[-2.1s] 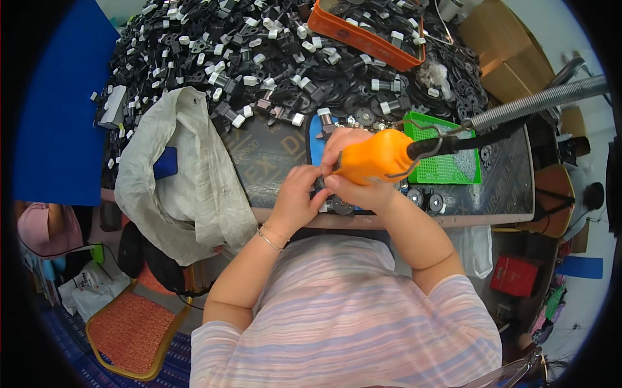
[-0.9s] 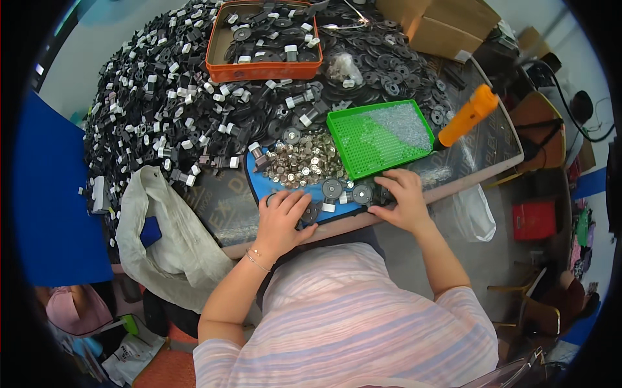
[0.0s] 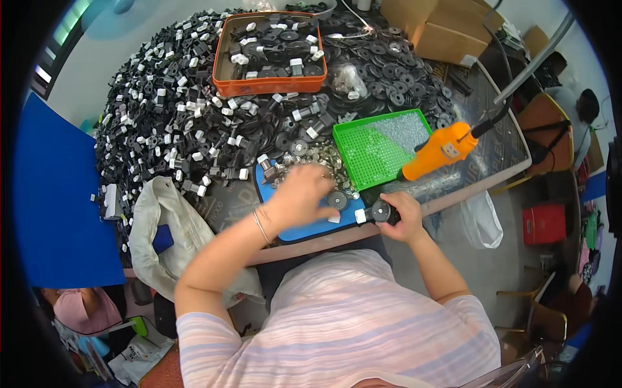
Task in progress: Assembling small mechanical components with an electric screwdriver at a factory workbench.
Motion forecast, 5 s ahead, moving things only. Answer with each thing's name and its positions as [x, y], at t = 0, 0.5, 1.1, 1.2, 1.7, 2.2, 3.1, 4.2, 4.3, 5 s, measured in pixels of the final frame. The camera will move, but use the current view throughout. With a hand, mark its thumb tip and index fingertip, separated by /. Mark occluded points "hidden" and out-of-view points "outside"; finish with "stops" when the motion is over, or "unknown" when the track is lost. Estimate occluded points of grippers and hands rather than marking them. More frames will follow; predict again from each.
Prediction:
black disc and bracket assembly: [380, 210] [324, 146] hidden hidden hidden hidden hidden hidden hidden hidden
black disc and bracket assembly: [391, 216] [340, 144] hidden hidden hidden hidden hidden hidden hidden hidden
bunch of black brackets with white tips: hidden hidden [187, 149] [187, 149] [184, 146] [192, 146] [278, 216] hidden hidden hidden
black triangular bracket with white tip: hidden hidden hidden hidden hidden hidden [271, 226] [293, 228] [293, 228] [286, 231]
black triangular bracket with white tip: hidden hidden hidden hidden hidden hidden hidden [312, 200] [310, 200] [328, 199]
left hand: [334, 208]/[330, 181] [286, 137]/[286, 110] [206, 154]/[169, 121] [214, 150]/[179, 118] [215, 158]/[199, 140] [207, 154]/[197, 133] [276, 234]/[251, 189] [298, 246]/[283, 221] [297, 248]/[281, 221] [275, 217]/[280, 200]
right hand: [378, 221]/[382, 196] [330, 157]/[336, 119] [231, 162]/[216, 131] [230, 159]/[212, 121] [221, 146]/[202, 120] [223, 135]/[219, 121] [341, 224]/[330, 214] [317, 215]/[308, 195] [317, 215]/[308, 194] [340, 215]/[337, 197]

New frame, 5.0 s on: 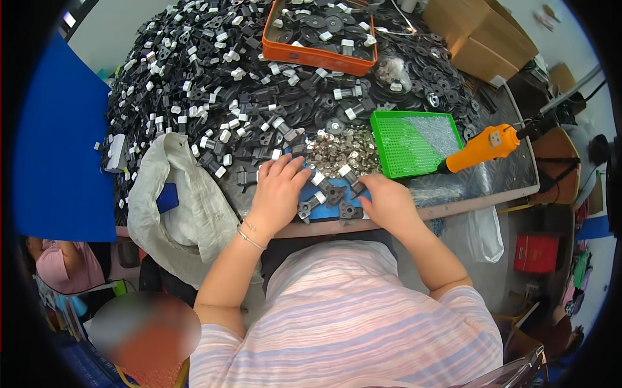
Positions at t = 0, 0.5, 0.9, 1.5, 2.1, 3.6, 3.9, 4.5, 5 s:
black triangular bracket with white tip: hidden [284, 184] [291, 180] [297, 176] [298, 184] stops
black triangular bracket with white tip: [354, 181] [352, 176] [353, 175] [373, 181] [362, 188] [356, 189] stops
black triangular bracket with white tip: hidden hidden hidden hidden [265, 187] [282, 210] stops
left hand: [297, 190]/[306, 173] [277, 176]/[279, 162] [301, 179]/[298, 171] [289, 179]/[286, 179] [267, 196]/[263, 181] [272, 215]/[273, 186] [281, 218]/[268, 194] [295, 217]/[284, 200] [292, 215]/[281, 195]
right hand: [363, 200]/[363, 181] [357, 198]/[357, 179] [350, 193]/[352, 176] [376, 187]/[377, 172] [382, 186]/[388, 170] [351, 171]/[348, 166] [349, 164]/[349, 162] [289, 200]/[287, 201] [293, 203]/[282, 191]

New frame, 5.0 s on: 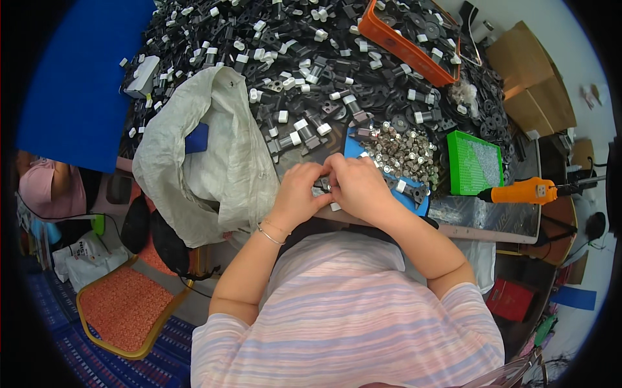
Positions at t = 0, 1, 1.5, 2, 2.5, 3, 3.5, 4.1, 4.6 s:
right hand: [337, 185]/[331, 169] [357, 178]/[361, 162] [356, 170]/[364, 150] [388, 161]/[390, 148] [393, 173]/[394, 162] [389, 186]/[398, 173] [387, 186]/[390, 172] stops

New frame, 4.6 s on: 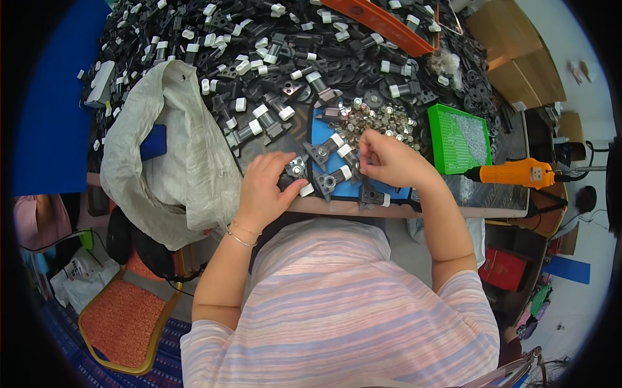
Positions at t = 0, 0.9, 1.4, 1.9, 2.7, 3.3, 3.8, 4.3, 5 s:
right hand: [364, 170]/[366, 154] [337, 178]/[343, 164] [363, 165]/[367, 153] [366, 165]/[370, 153] [380, 192]/[390, 176] [381, 202]/[395, 190] [386, 199]/[389, 194] [383, 195]/[394, 196] [361, 169]/[365, 158]

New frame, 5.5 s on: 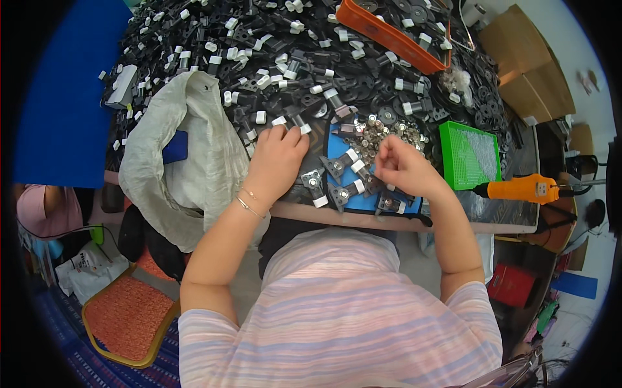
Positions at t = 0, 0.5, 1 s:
black triangular bracket with white tip: [276, 130] [278, 123] [316, 147]
left hand: [295, 152]/[302, 139] [285, 147]/[289, 133] [298, 132]/[307, 130]
right hand: [377, 172]/[382, 159] [356, 138]/[363, 127] [332, 153]/[343, 130]

